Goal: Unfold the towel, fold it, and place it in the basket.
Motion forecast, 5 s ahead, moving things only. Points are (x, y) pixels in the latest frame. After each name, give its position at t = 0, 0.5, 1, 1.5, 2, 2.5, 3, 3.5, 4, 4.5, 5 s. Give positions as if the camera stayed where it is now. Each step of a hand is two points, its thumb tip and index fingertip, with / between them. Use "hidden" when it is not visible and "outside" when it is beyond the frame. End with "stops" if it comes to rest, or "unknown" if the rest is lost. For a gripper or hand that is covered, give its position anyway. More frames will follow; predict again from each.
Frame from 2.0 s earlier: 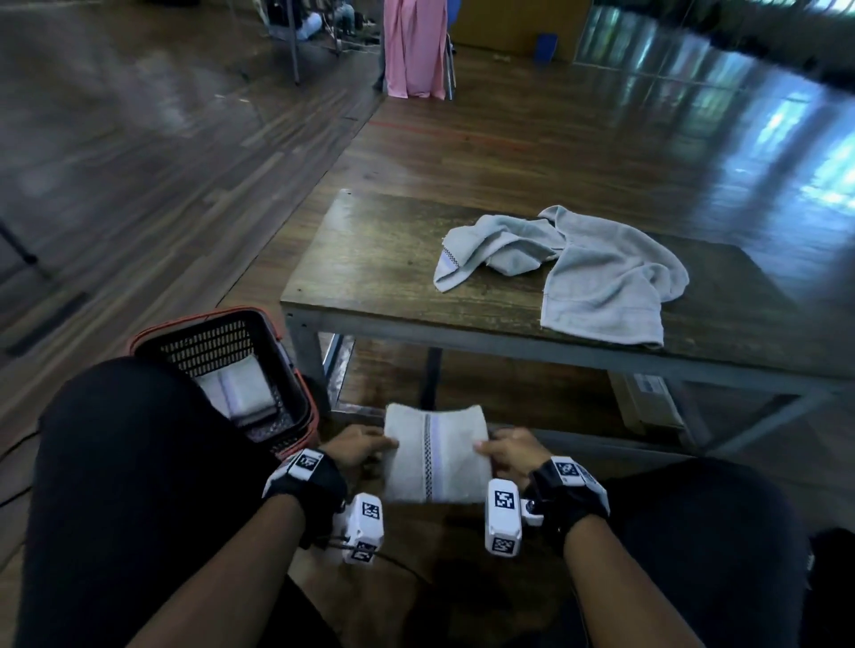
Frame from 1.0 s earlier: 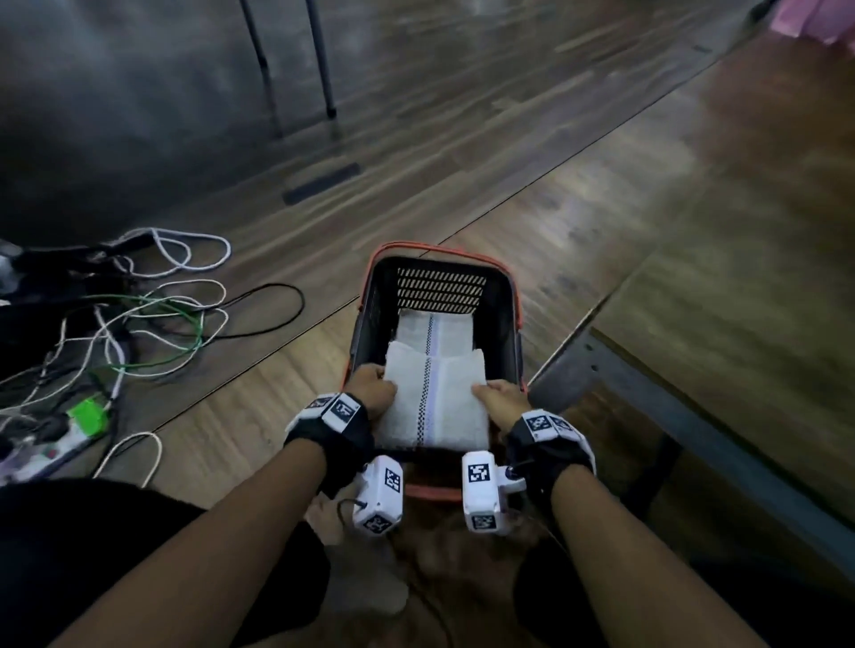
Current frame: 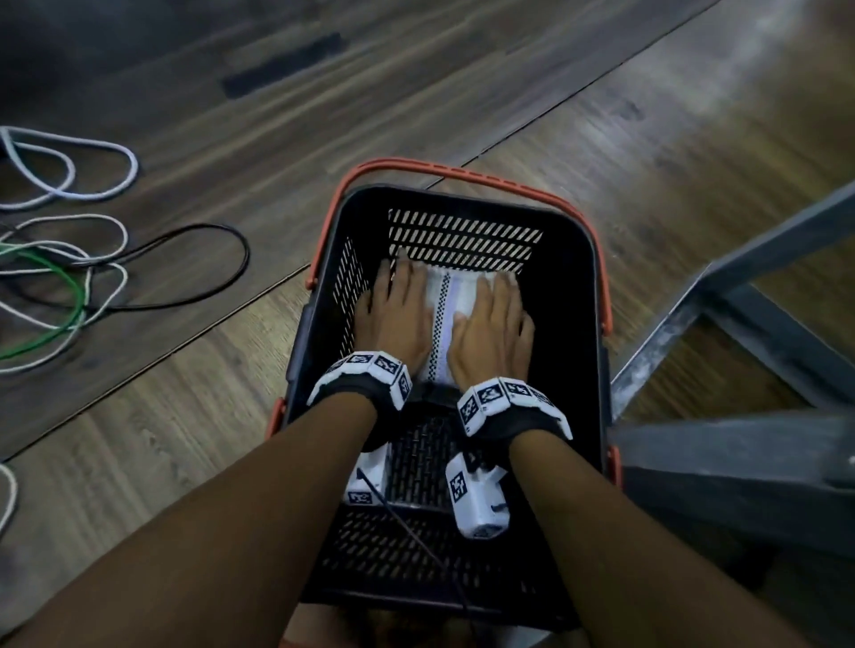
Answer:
white towel with checkered stripe: (445, 321) (471, 346) stops
left hand: (426, 303)/(415, 257) (423, 343)/(411, 331) unknown
right hand: (465, 314)/(489, 275) (459, 348)/(475, 346) unknown

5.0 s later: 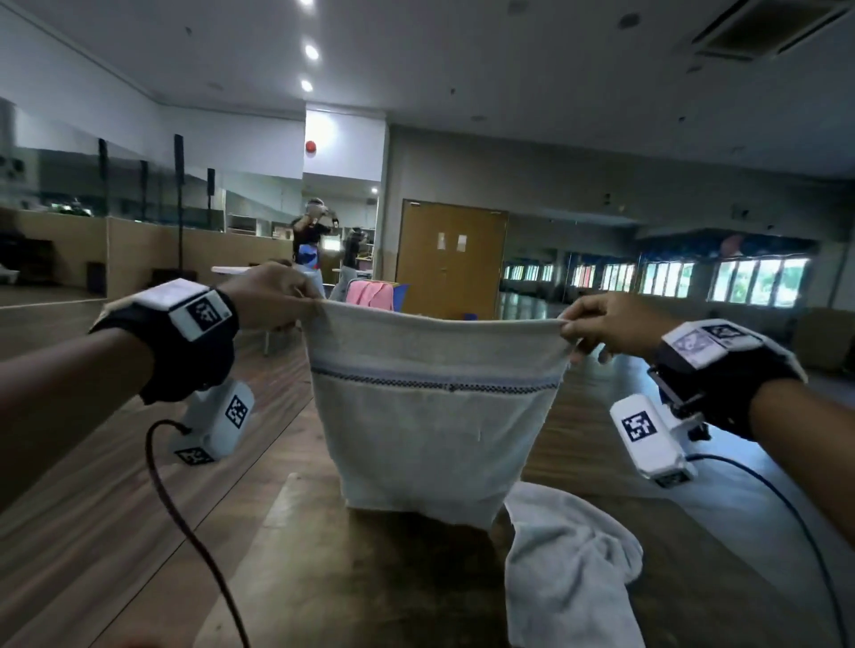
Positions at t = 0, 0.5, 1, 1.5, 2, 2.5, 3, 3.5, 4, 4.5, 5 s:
white towel with checkered stripe: (430, 414) (410, 574) (400, 610) (392, 621) (394, 626) (396, 631) outside (421, 562) (404, 616) (407, 592) (402, 560)
left hand: (318, 306)/(316, 311) (325, 477)/(320, 479) (318, 611)/(309, 607) (320, 549)/(311, 548) (310, 573)/(317, 573) (312, 560)/(319, 550) outside (305, 454)/(306, 448) (295, 630)/(292, 623) (315, 560)/(317, 553) (318, 525)/(325, 519)
right hand: (564, 330)/(560, 328) (515, 490)/(512, 491) (495, 617)/(490, 612) (501, 580)/(492, 577) (477, 587)/(478, 585) (502, 583)/(497, 582) outside (562, 482)/(557, 474) outside/(529, 646) (492, 561)/(490, 560) (485, 525)/(479, 522)

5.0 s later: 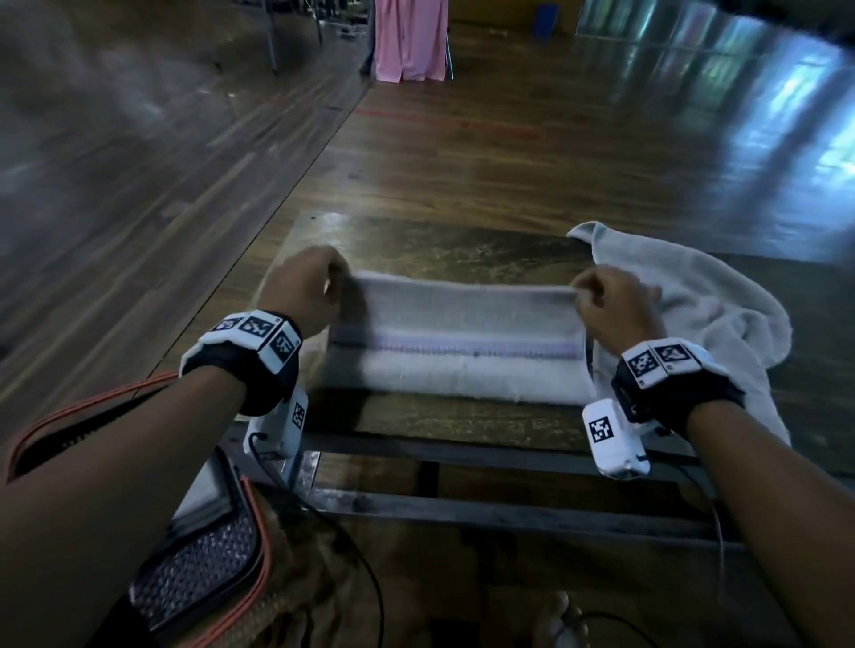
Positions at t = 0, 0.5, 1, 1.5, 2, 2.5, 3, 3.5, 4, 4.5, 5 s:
white towel with checkered stripe: (458, 339) (455, 345) (452, 344) (451, 359) (449, 359) (466, 386) (453, 384) (460, 389) (393, 384) (371, 360) (373, 369)
left hand: (334, 282)/(343, 275) (323, 374)/(336, 365) (314, 361)/(319, 359) (365, 396)/(344, 393) (391, 389)/(405, 374) (410, 372)/(394, 375) (417, 378)/(410, 333) (322, 389)/(299, 392) (331, 402)/(296, 410) (314, 360)/(290, 372) (323, 371)/(323, 350)
right hand: (582, 293)/(571, 289) (585, 405)/(563, 383) (584, 382)/(575, 376) (559, 404)/(548, 403) (534, 399)/(534, 398) (538, 387)/(562, 403) (473, 394)/(485, 355) (608, 389)/(618, 364) (373, 305)/(375, 287) (340, 273)/(340, 267) (399, 270)/(397, 286)

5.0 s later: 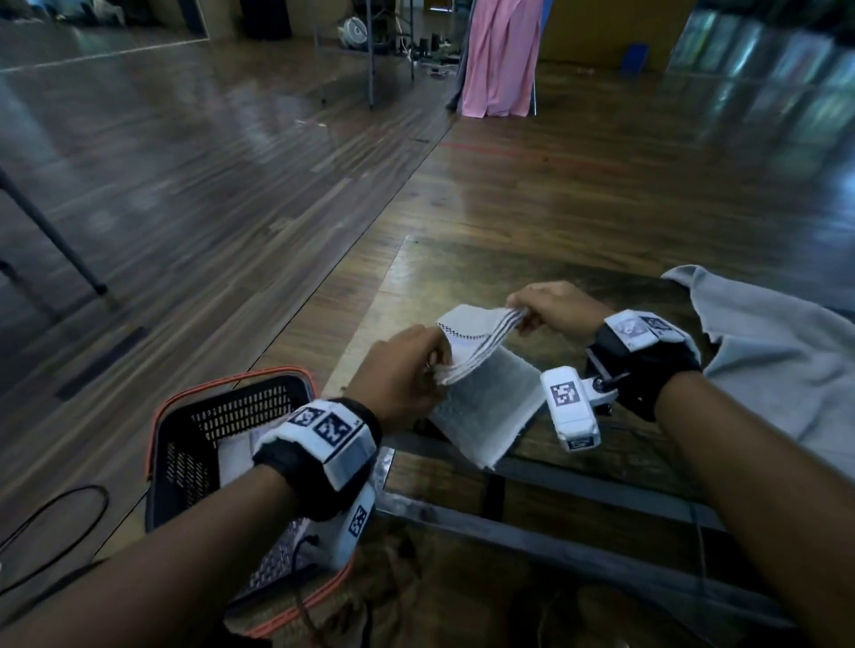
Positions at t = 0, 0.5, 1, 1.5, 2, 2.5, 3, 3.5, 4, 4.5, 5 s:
white towel with checkered stripe: (481, 385) (477, 381) (477, 383) (492, 388) (527, 458) (525, 457) (525, 452) (520, 444) (517, 442) (501, 595) outside
left hand: (442, 380)/(444, 361) (482, 448)/(498, 427) (486, 465)/(496, 444) (463, 376)/(480, 362) (501, 400)/(503, 389) (476, 392)/(471, 387) (490, 402)/(503, 385) (503, 409)/(491, 369) (479, 408)/(445, 411) (444, 564)/(447, 558) outside
right hand: (508, 297)/(505, 311) (553, 380)/(553, 373) (541, 376)/(544, 374) (492, 459)/(481, 436) (581, 408)/(569, 385) (568, 400)/(569, 397) (565, 398)/(555, 388) (542, 408)/(557, 371) (548, 409)/(578, 443) (574, 583)/(572, 540) outside/(347, 645)

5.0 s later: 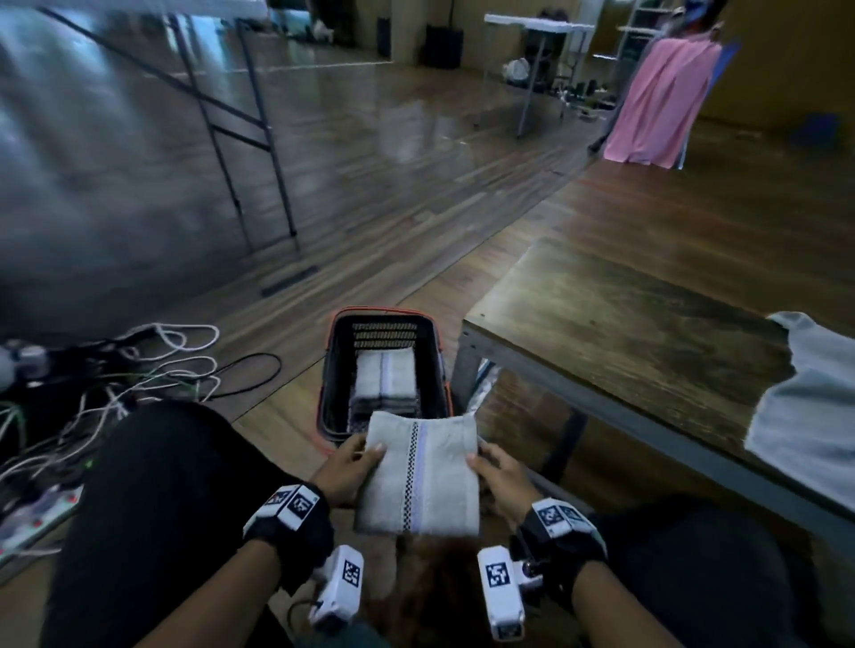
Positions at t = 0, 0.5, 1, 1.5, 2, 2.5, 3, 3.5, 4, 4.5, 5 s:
white towel with checkered stripe: (419, 474) (383, 410) (389, 363) (385, 363) (389, 368) (388, 364) (388, 364) hidden hidden hidden hidden
white towel with checkered stripe: (811, 408) (811, 408) (811, 408) (811, 408) (811, 408) (811, 408) (811, 408) (811, 408) outside outside outside
left hand: (386, 445)/(388, 445) (352, 404)/(352, 400) (364, 366)/(360, 361) (373, 360)/(366, 347) (378, 365)/(370, 353) (396, 321)/(376, 327) (672, 223)/(640, 220) (819, 456)/(802, 432) (776, 473)/(782, 469) outside/(849, 296) outside
right hand: (468, 458)/(463, 452) (418, 409)/(412, 407) (414, 359)/(413, 355) (395, 358)/(401, 339) (392, 369)/(404, 352) (427, 347)/(447, 355) (768, 300)/(765, 303) outside (834, 526)/(851, 492) outside unknown

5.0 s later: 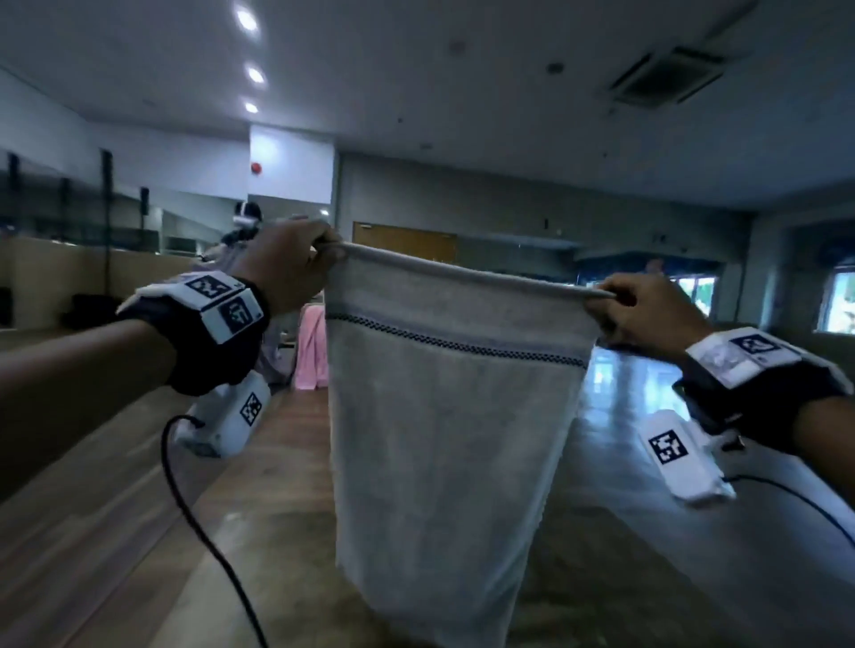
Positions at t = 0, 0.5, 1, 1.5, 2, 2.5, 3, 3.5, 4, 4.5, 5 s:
white towel with checkered stripe: (448, 434) (384, 400) (376, 445) (370, 426) (347, 626) outside outside outside outside outside outside
left hand: (337, 253)/(335, 256) (242, 167)/(243, 174) (252, 261)/(250, 259) (254, 326)/(248, 331) (242, 517)/(235, 523) outside (250, 612)/(250, 610) outside (252, 637)/(249, 639) outside (258, 646)/(256, 635)
right hand: (587, 308)/(586, 313) (521, 209)/(523, 204) (484, 282)/(488, 284) (482, 346)/(482, 344) (453, 516)/(445, 518) outside (436, 605)/(430, 607) outside (424, 622)/(420, 621) (430, 639)/(423, 635) (437, 624)/(431, 617)

